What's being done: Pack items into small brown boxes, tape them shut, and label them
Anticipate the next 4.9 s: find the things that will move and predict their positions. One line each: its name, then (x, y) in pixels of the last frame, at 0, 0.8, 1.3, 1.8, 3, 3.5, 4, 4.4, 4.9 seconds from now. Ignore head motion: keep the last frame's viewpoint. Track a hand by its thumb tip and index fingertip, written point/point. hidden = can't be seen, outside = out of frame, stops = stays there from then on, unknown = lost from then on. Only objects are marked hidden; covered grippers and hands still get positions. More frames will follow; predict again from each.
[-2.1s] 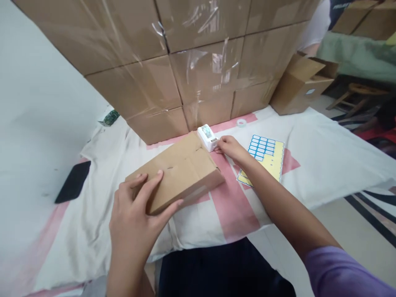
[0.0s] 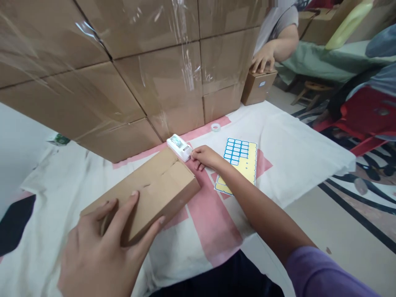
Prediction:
small brown cardboard box: (148, 196) (162, 203) (124, 240) (144, 213) (144, 210) (146, 206) (146, 211) (146, 213) (143, 219)
short strip of clear tape: hidden (179, 155) (172, 173) (145, 195) (145, 195) hidden hidden hidden hidden
left hand: (153, 217)/(135, 193) (152, 201)/(143, 195) (160, 183)/(170, 182) (115, 201)/(117, 210) (114, 219)/(109, 225) (112, 211)/(114, 197) (117, 222)/(117, 183) (115, 214)/(116, 185) (116, 204)/(121, 179)
right hand: (190, 157)/(192, 160) (184, 152)/(178, 155) (181, 175)/(164, 155) (177, 175)/(154, 185) (174, 174)/(156, 185) (177, 177)/(155, 187) (175, 176)/(157, 191) (175, 177)/(159, 190) (175, 181)/(165, 191)

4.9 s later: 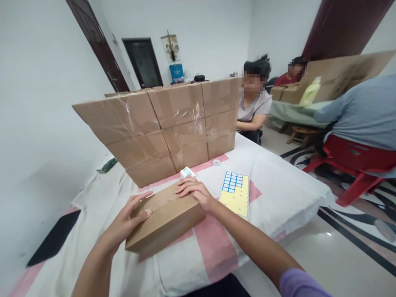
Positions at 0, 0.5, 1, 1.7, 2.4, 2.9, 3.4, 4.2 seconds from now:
small brown cardboard box: (167, 218) (169, 216) (168, 215) (165, 217) (163, 215) (163, 217) (154, 220) (154, 220)
yellow sheet of blue-bordered labels: (234, 193) (234, 193) (234, 193) (234, 193) (227, 197) (224, 188) (224, 181) (215, 194)
left hand: (152, 208)/(153, 194) (151, 207)/(153, 195) (149, 208)/(150, 195) (151, 207)/(151, 195) (148, 207)/(145, 196) (148, 210)/(143, 199) (135, 207)/(112, 197) (230, 182)/(228, 176)
right hand: (189, 191)/(182, 201) (191, 192)/(183, 201) (192, 192)/(183, 201) (190, 194)/(182, 202) (233, 184)/(239, 179) (238, 172)/(236, 171) (236, 176)/(235, 174) (230, 181)/(230, 185)

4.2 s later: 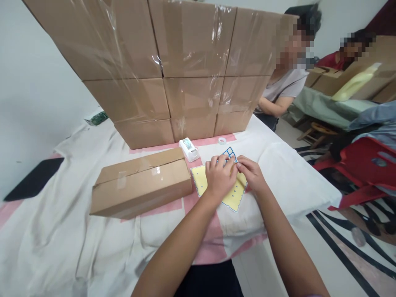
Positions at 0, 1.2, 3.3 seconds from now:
yellow sheet of blue-bordered labels: (213, 173) (213, 175) (231, 173)
left hand: (235, 165)/(235, 157) (228, 162)/(230, 165) (218, 157)/(220, 161)
right hand: (236, 164)/(234, 168) (233, 165)/(232, 171) (249, 162)/(248, 160)

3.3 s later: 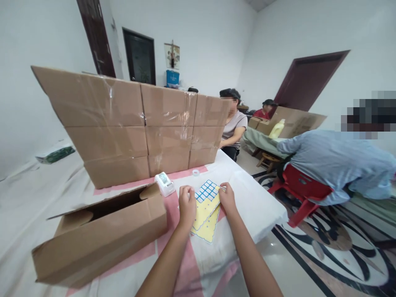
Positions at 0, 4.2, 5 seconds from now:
right hand: (218, 190)/(217, 188) (218, 187)/(226, 178) (187, 216)/(183, 202)

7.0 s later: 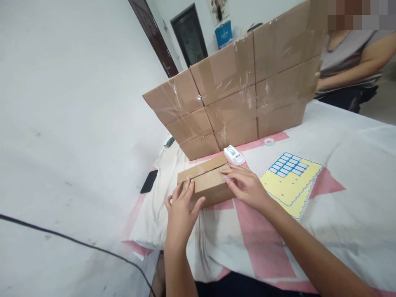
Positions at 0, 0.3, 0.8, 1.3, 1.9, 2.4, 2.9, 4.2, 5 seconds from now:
small brown cardboard box: (207, 181) (206, 183) (215, 184) stops
blue-bordered white label sticker: (223, 174) (224, 177) (242, 172) (244, 179) (243, 179) (242, 180) (240, 180) (247, 179) (247, 181)
left hand: (200, 196)/(195, 182) (201, 198)/(196, 184) (201, 198)/(200, 181) (203, 197)/(200, 186) (202, 198)/(201, 186) (206, 199)/(202, 185) stops
right hand: (228, 179)/(223, 180) (227, 181)/(223, 183) (245, 172)/(240, 174) (250, 177)/(250, 180) (247, 179)/(241, 180) (246, 179)/(240, 181) (246, 180)/(240, 182) (249, 176)/(247, 176) (246, 181)/(246, 180)

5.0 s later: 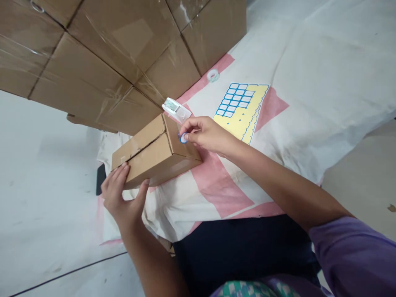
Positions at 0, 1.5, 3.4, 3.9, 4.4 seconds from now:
small brown cardboard box: (153, 153) (150, 161) hidden hidden (153, 161)
blue-bordered white label sticker: (184, 138) (176, 159) stops
left hand: (147, 180)/(128, 166) (111, 186)/(112, 163) unknown
right hand: (183, 139)/(181, 137) (174, 161)/(180, 158) stops

